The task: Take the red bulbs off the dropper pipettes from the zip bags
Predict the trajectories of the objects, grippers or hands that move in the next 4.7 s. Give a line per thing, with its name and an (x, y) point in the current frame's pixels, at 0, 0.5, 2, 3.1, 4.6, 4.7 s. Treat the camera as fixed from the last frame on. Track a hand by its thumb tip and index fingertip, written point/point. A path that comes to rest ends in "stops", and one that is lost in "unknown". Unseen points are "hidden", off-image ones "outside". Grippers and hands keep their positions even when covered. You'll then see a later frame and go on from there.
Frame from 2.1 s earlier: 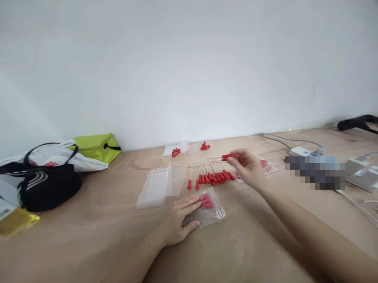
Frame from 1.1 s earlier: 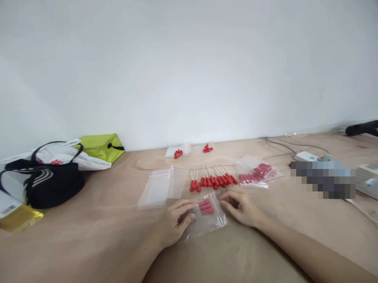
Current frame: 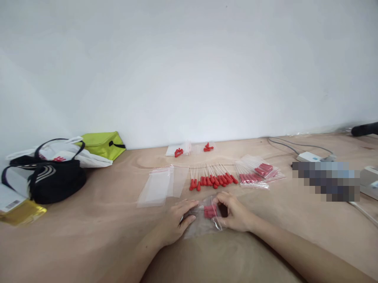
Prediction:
clear zip bag: (204, 219) (203, 218) (205, 218) (199, 219) (158, 184) (159, 185)
bunch of red-bulb droppers: (208, 211) (217, 200) (203, 180) (203, 179) hidden hidden
single red-bulb dropper: hidden (221, 208) (223, 215) (226, 168) hidden hidden
left hand: (193, 218)/(200, 204) (193, 217)/(199, 203) (194, 218)/(200, 209) (187, 205)/(188, 202) (170, 195)/(169, 190) (169, 195)/(169, 190)
right hand: (216, 221)/(214, 211) (220, 206)/(219, 199) (208, 186)/(207, 186) (226, 170)/(227, 170) (267, 164)/(267, 169) (268, 162)/(268, 167)

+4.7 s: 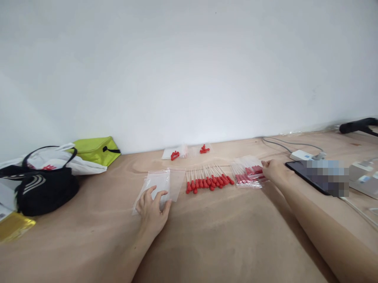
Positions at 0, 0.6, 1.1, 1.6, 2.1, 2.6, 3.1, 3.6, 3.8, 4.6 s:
clear zip bag: (250, 167) (240, 153) (193, 221) (195, 219) (195, 222) (195, 222) (193, 221) (192, 228) (191, 224) (191, 216)
left hand: (167, 199)/(166, 195) (168, 199)/(167, 193) (188, 218)/(192, 206) (198, 223)/(200, 208) (199, 207)/(206, 209) (202, 207)/(203, 214) (197, 204)/(200, 212) (205, 216)/(200, 221) (198, 209)/(200, 213) (190, 222)/(197, 205)
right hand: (263, 162)/(264, 167) (243, 159)/(246, 161) (206, 217)/(204, 193) (203, 213)/(207, 197) (200, 213)/(207, 196) (201, 213)/(206, 197) (209, 216)/(202, 214) (206, 220)/(209, 222) (209, 218)/(210, 221) (204, 222)/(200, 208)

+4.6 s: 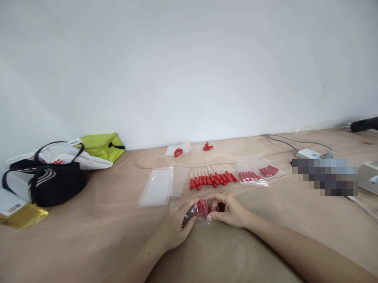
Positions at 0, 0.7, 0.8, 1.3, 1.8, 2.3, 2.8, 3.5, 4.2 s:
few red-bulb droppers: hidden (206, 207) (207, 207) (215, 209) (228, 201) (246, 162) (233, 174) stops
right hand: (207, 217)/(203, 204) (211, 218)/(212, 206) (213, 218)/(213, 206) (219, 217)/(216, 209) (235, 207)/(229, 202) (240, 161)/(243, 162) (233, 172)/(233, 175) (211, 207)/(211, 205) (210, 223)/(210, 205)

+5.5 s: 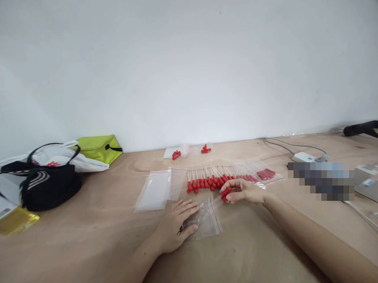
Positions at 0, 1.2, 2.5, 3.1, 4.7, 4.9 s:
clear zip bag: (202, 219) (202, 220) (154, 191) (152, 194) (149, 205) (149, 205)
clear zip bag: (247, 174) (247, 174) (246, 177) (226, 177) (207, 218) (205, 220)
bunch of red-bulb droppers: (223, 196) (201, 183) (201, 181) (201, 181) hidden hidden
left hand: (196, 227)/(201, 208) (197, 228)/(201, 210) (143, 192)/(138, 186) (167, 199)/(165, 187) (202, 220)/(204, 203) (205, 209)/(213, 203)
right hand: (226, 199)/(222, 193) (198, 186)/(198, 177) (248, 173)/(251, 178) (237, 170)/(238, 173) unknown

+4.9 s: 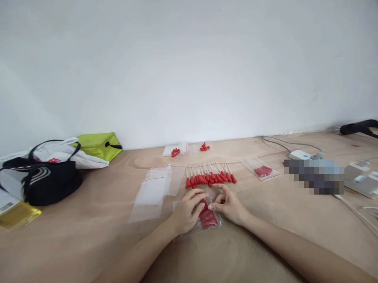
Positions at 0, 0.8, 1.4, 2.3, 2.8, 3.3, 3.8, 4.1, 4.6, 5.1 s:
clear zip bag: (202, 215) (199, 216) (198, 215) (197, 218) (196, 219) (199, 214) (201, 208) stops
left hand: (202, 205)/(210, 198) (207, 205)/(207, 210) (201, 204)/(207, 209) (208, 210)/(206, 213) (207, 211)/(204, 217) (197, 219)/(201, 200) (199, 223)/(203, 200) (197, 221)/(202, 201) stops
right hand: (208, 206)/(212, 187) (211, 207)/(209, 191) (215, 208)/(210, 209) (213, 211)/(214, 215) (213, 214)/(216, 220) (219, 217)/(211, 211) (210, 205)/(209, 206) (210, 218)/(209, 207) (216, 221)/(214, 210) (216, 214)/(215, 206)

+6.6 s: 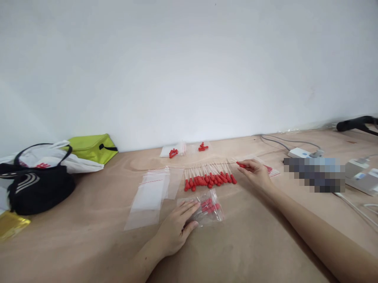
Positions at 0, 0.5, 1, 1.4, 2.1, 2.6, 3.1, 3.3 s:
few red-bulb droppers: (240, 164) (234, 175) stops
bunch of red-bulb droppers: (207, 207) (207, 207) (207, 207) (207, 207) (208, 210) (214, 209) (223, 200) (242, 174)
left hand: (195, 222)/(202, 205) (195, 222)/(202, 205) (195, 223)/(200, 204) (197, 224)/(202, 205) (197, 228)/(202, 204) (198, 229)/(203, 204) (197, 233)/(203, 207) (196, 233)/(202, 210)
right hand: (238, 168)/(237, 164) (232, 180)/(230, 175) (228, 186)/(229, 186) (212, 213)/(216, 209) (212, 221)/(213, 208) (217, 216)/(217, 205) (228, 197)/(227, 193) (247, 170)/(244, 169)

